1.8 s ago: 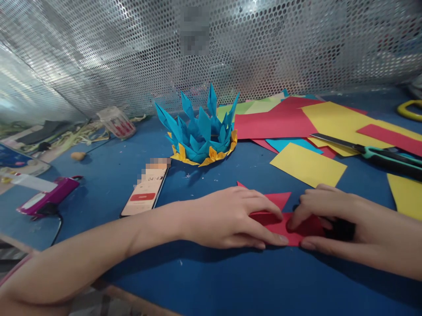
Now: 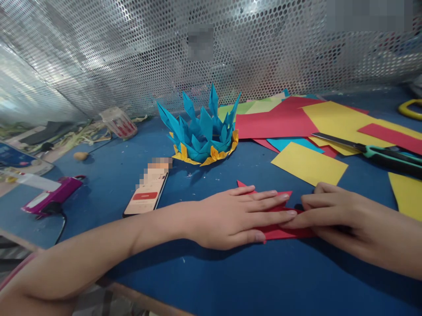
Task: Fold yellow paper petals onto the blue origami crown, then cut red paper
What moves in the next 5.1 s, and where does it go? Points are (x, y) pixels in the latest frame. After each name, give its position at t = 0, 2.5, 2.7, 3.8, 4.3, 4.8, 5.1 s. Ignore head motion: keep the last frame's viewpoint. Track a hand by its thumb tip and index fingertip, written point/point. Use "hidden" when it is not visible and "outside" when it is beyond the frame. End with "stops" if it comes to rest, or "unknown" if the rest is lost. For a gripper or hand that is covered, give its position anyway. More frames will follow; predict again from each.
folded red paper: (278, 221) (266, 203) (266, 204) (282, 220) (274, 222) (274, 230) (274, 233)
black and teal scissors: (373, 153) hidden (383, 138) (336, 211) (331, 213) (328, 215) (323, 221)
left hand: (273, 243)/(293, 214) (265, 206)/(253, 205) (262, 205)/(251, 206) (280, 245)/(276, 199) (267, 215)/(247, 220) (253, 217)/(278, 202) (297, 253)/(264, 234)

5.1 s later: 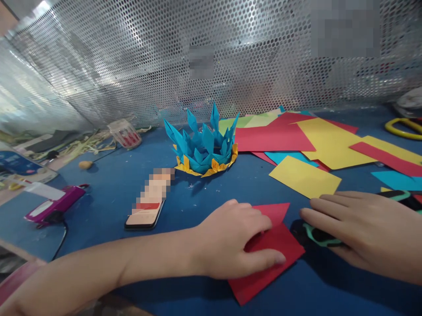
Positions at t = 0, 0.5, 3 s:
black and teal scissors: (316, 234) (316, 237) (311, 253)
left hand: (294, 266)/(263, 247) (281, 236)/(251, 242) (274, 226)/(258, 236)
right hand: (333, 229)/(312, 227) (334, 230)/(311, 230) (329, 250)/(306, 246)

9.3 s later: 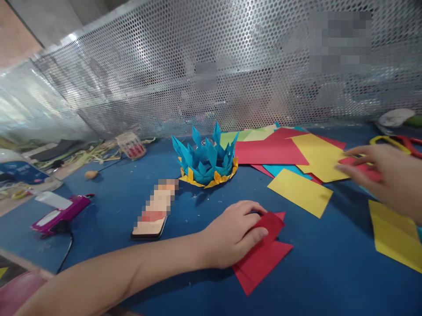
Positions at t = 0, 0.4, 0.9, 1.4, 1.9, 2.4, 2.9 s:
folded red paper: (262, 248) (262, 246) (251, 230) (228, 217) stops
red paper offcut strip: hidden (278, 223) (346, 165) (353, 165) stops
small yellow paper rectangle: (300, 192) (300, 192) (300, 192) (298, 179) (340, 180) (348, 178) (352, 182)
large red paper sheet: (268, 152) (268, 152) (268, 152) (268, 152) (268, 152) (268, 152) (278, 148)
left hand: (269, 232)/(269, 235) (290, 270)/(275, 232) (268, 253)/(266, 208) (264, 189)/(263, 178) (272, 178)/(274, 168) (282, 174)/(278, 164) (282, 166)/(283, 155)
right hand: (325, 177)/(325, 167) (287, 214)/(284, 213) (362, 152)/(366, 150) (283, 186)/(287, 168) (292, 180)/(292, 169) (293, 179)/(296, 165) (298, 178)/(302, 165)

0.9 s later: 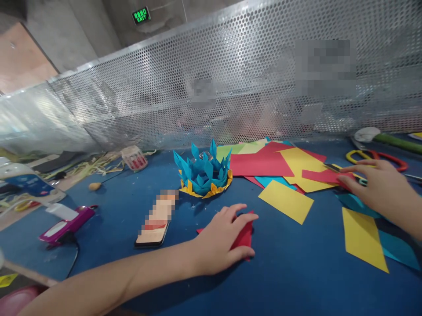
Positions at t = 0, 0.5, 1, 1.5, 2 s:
folded red paper: (243, 235) (223, 225) stops
small yellow paper rectangle: (286, 201) (282, 190) (314, 191) (321, 189) (325, 192)
left hand: (256, 255)/(255, 216) (255, 199)/(254, 188) (262, 189)/(264, 180) (271, 185)/(267, 176) (270, 178)/(270, 168)
right hand: (332, 167)/(336, 165) (271, 196)/(275, 179) (279, 190)/(279, 180) (280, 190)/(283, 177) (284, 188)/(287, 176)

